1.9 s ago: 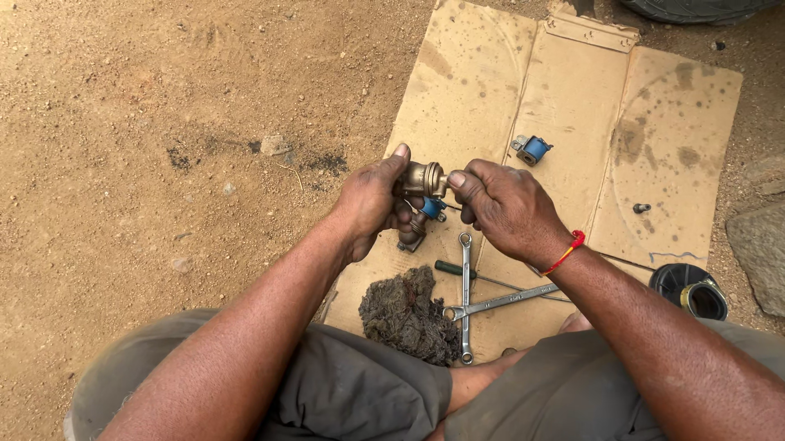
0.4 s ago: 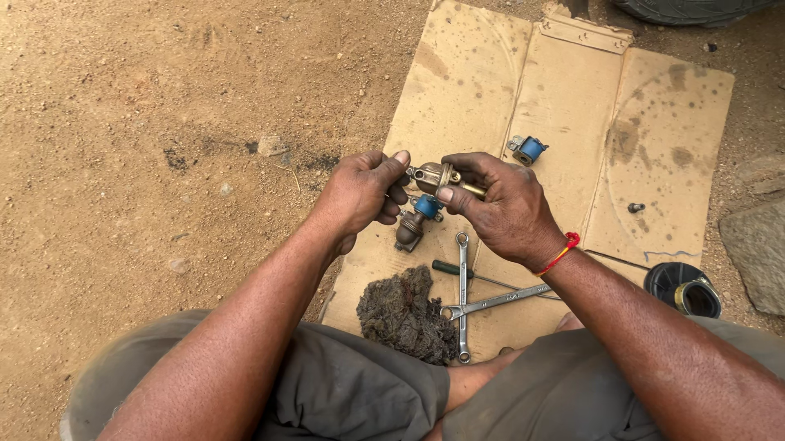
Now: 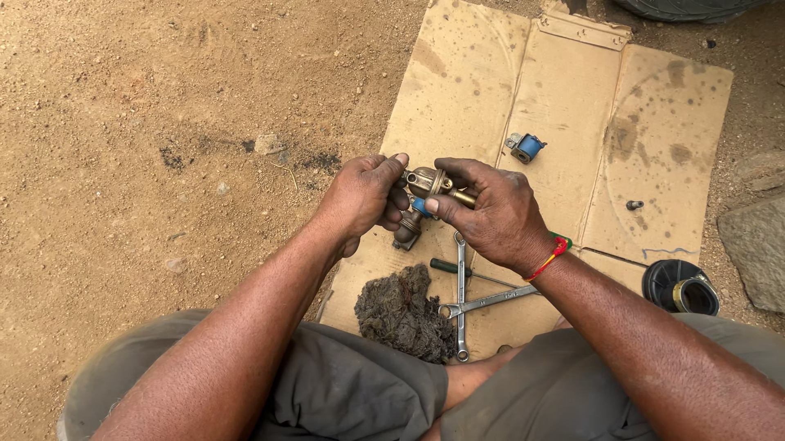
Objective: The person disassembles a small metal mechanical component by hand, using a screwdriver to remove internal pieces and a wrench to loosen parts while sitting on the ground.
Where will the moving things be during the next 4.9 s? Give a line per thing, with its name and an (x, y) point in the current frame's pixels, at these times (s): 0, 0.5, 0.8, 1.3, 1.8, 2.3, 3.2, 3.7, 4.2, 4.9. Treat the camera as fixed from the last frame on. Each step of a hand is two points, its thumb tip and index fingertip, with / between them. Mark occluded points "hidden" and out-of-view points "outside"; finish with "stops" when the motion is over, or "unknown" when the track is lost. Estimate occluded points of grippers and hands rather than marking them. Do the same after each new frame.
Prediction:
brass valve body with stem: (432, 183) (435, 183) (437, 184) (437, 187) (439, 182) (439, 183) (434, 185) (439, 188) (426, 209) (361, 171)
left hand: (402, 159)/(405, 186) (426, 164)/(420, 177) (426, 166)/(421, 181) (408, 157)/(400, 194) (416, 160)/(413, 184) (414, 161)/(408, 181) (409, 166)/(409, 191) (419, 170)/(409, 187) (453, 233)/(442, 173) (365, 154)/(369, 154)
right hand: (428, 206)/(439, 167) (432, 207)/(446, 162) (431, 207)/(441, 168) (430, 210)/(440, 169) (432, 205)/(443, 168) (431, 204)/(442, 167) (440, 209)/(443, 158) (431, 205)/(436, 178) (436, 228)/(426, 183) (627, 187)/(643, 181)

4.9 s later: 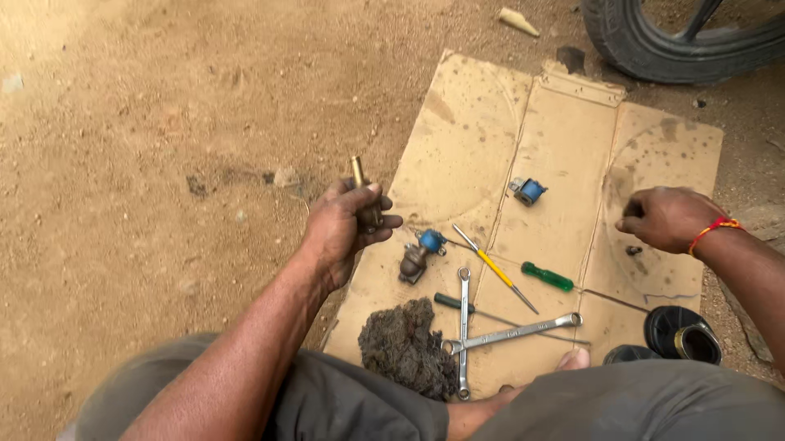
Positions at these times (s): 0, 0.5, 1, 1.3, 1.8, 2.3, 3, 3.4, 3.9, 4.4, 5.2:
brass valve body with stem: (368, 208) (373, 209) (382, 212) (383, 218) (383, 222) (388, 221) (408, 234) (413, 228) (409, 227) (409, 220) (414, 229)
blue solenoid coil with metal bracket: (529, 191) (529, 191) (529, 191) (529, 191) (529, 191) (522, 188) (460, 191) (459, 191) (448, 189) (453, 190) (455, 201)
small dark metal bolt: (633, 250) (617, 218) (601, 187) (615, 186) hidden hidden hidden hidden hidden hidden hidden
left hand: (373, 193)/(376, 193) (358, 167)/(389, 191) (365, 169)/(394, 195) (363, 171)/(398, 197) (377, 189)/(393, 209) (393, 189)/(402, 214) (425, 223)/(435, 226) (423, 219)/(437, 220) (422, 217)/(431, 215) (423, 220)/(429, 206) (427, 221)/(434, 218)
right hand: (617, 229)/(632, 225) (629, 255)/(630, 248) (610, 178)/(605, 171) (629, 161)/(620, 159) (556, 170)/(557, 184) (513, 209)/(542, 197) (461, 221)/(480, 208) (450, 226)/(483, 208) (441, 226)/(479, 203) (480, 182)/(475, 195) (468, 199)/(466, 199)

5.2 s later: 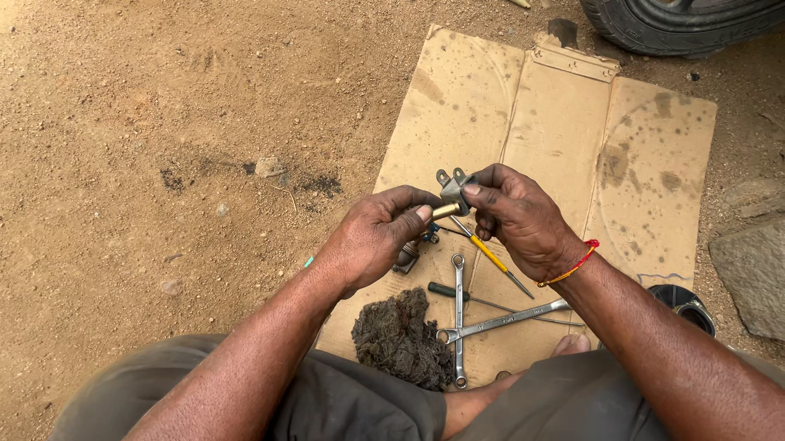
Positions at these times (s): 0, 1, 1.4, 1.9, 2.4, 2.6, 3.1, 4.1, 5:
brass valve body with stem: (413, 220) (406, 200) (406, 197) (402, 211) (398, 196) (383, 195) (389, 199) (407, 207) (398, 186)
blue solenoid coil with metal bracket: (459, 195) (462, 189) (463, 190) (457, 185) (454, 202) (434, 185) (440, 194) (432, 187) (432, 177)
left hand: (427, 213)/(434, 208) (427, 226)/(421, 179) (430, 216)/(420, 167) (401, 177)/(407, 191) (401, 167)/(404, 178) (380, 161)/(394, 184) (393, 166)/(396, 192) (408, 172)/(418, 186) (423, 184)/(422, 167)
right hand: (470, 188)/(467, 187) (460, 193)/(459, 192) (463, 188)/(458, 198) (446, 202)/(467, 187) (461, 184)/(460, 235) (442, 221)/(475, 209) (440, 220)/(454, 177) (433, 222)/(453, 166) (438, 213)/(448, 164)

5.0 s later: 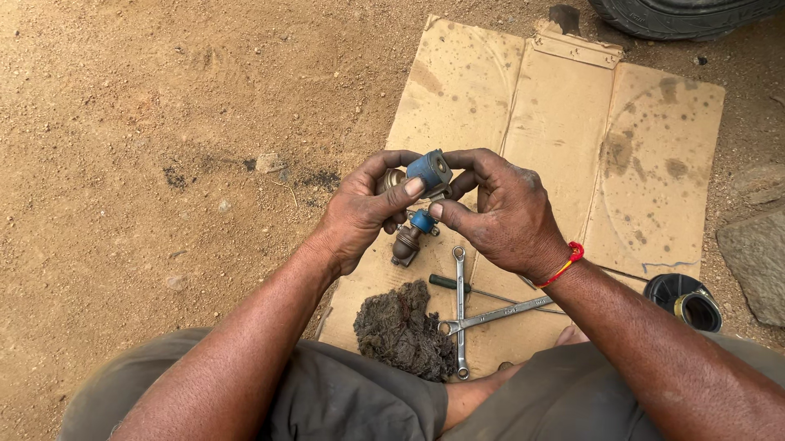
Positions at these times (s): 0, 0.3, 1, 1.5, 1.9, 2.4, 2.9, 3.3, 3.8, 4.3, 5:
brass valve body with stem: (395, 183) (395, 186) (398, 193) (402, 199) (396, 196) (402, 190) (405, 200) (399, 194) (399, 209) (393, 204) (392, 203)
blue solenoid coil with metal bracket: (428, 173) (427, 177) (426, 185) (427, 185) (426, 187) (437, 186) (439, 188) (434, 189) (423, 202) (414, 192) (415, 197)
left hand: (420, 180)/(420, 163) (424, 193)/(423, 160) (418, 186)/(425, 171) (412, 180)/(425, 173) (416, 185)/(423, 173) (413, 198)/(414, 155) (403, 176)/(411, 184) (426, 216)/(419, 173) (435, 234)/(421, 197) (433, 214)/(414, 164) (427, 206)/(421, 190)
right hand: (435, 210)/(445, 160) (434, 213)/(448, 154) (438, 216)/(449, 157) (436, 217)/(439, 164) (430, 217)/(440, 171) (437, 205)/(452, 189) (440, 207)/(453, 187) (434, 210)/(444, 183) (433, 224)/(433, 184) (442, 219)/(425, 176) (443, 217)/(433, 189)

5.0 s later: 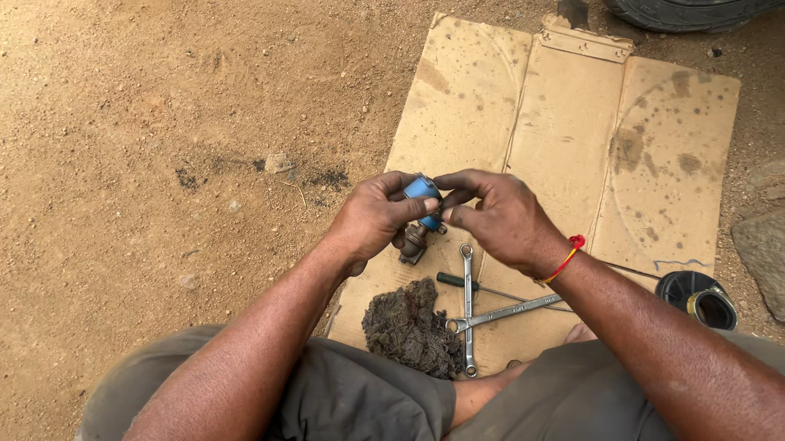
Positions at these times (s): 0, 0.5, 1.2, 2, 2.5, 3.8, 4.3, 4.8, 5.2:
brass valve body with stem: (400, 200) (403, 203) (408, 212) (406, 214) (405, 217) (406, 213) stops
blue solenoid coil with metal bracket: (423, 194) (426, 195) (429, 204) stops
small dark metal bolt: hidden (477, 209) (471, 186) (447, 202) stops
left hand: (435, 202)/(429, 186) (433, 206)/(431, 192) (434, 216)/(439, 206) (433, 217)/(441, 208) (433, 226)/(434, 210) stops
right hand: (451, 212)/(441, 185) (484, 204)/(471, 194) (479, 180)/(467, 173) (452, 205)/(454, 191) (447, 206)/(452, 197) (448, 211)/(454, 211) (442, 203)/(452, 212) (447, 195)/(464, 226) (449, 193)/(467, 226)

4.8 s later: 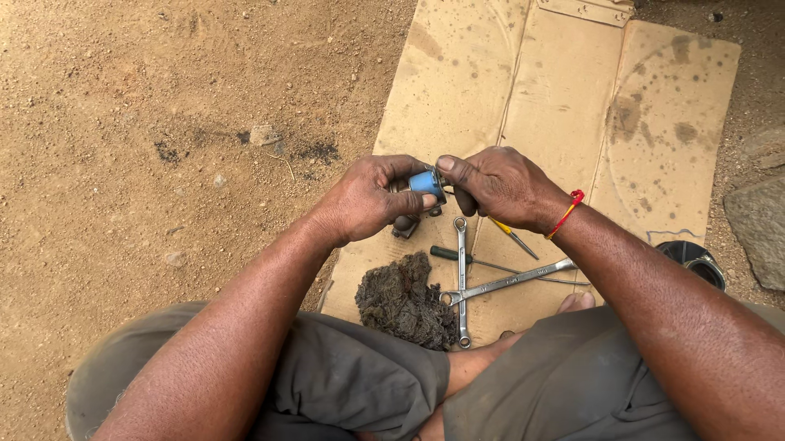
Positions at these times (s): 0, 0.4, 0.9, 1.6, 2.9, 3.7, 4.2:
left hand: (434, 201)/(432, 186) (433, 199)/(429, 181) (430, 197)/(430, 181) (429, 198)/(429, 183) (428, 211)/(425, 169) (428, 215)/(424, 179) (429, 211)/(427, 178)
right hand: (444, 168)/(462, 201) (446, 166)/(464, 200) (444, 173)/(452, 182) (445, 171)/(455, 185) (443, 170)/(455, 199) (442, 163)/(460, 199) (446, 163)/(451, 181)

